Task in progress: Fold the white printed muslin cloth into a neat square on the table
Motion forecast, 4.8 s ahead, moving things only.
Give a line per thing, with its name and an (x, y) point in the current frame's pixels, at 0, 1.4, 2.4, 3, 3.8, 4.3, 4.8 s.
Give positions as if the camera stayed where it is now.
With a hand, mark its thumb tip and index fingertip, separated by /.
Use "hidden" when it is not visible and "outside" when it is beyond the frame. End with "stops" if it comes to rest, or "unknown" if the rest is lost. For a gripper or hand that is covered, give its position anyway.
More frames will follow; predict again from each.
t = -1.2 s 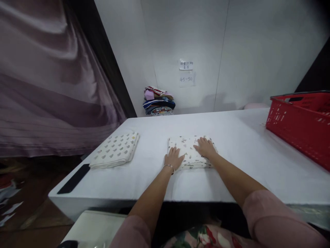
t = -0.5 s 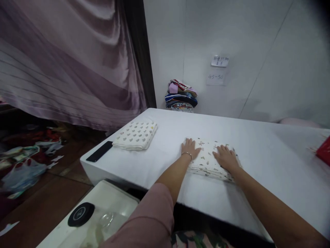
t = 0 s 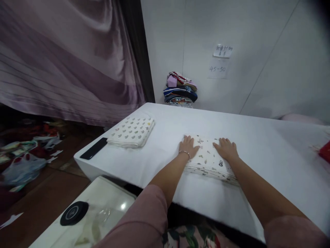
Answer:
left hand: (199, 146)/(193, 138) (204, 158)/(201, 147) (197, 158)/(193, 150) (188, 164)/(187, 157) stops

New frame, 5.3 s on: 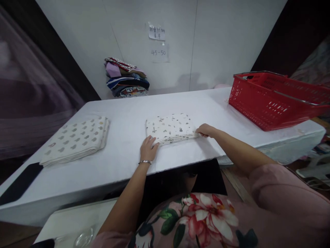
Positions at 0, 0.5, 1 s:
left hand: (157, 144)/(156, 139) (154, 144)/(154, 139) (150, 144)/(152, 140)

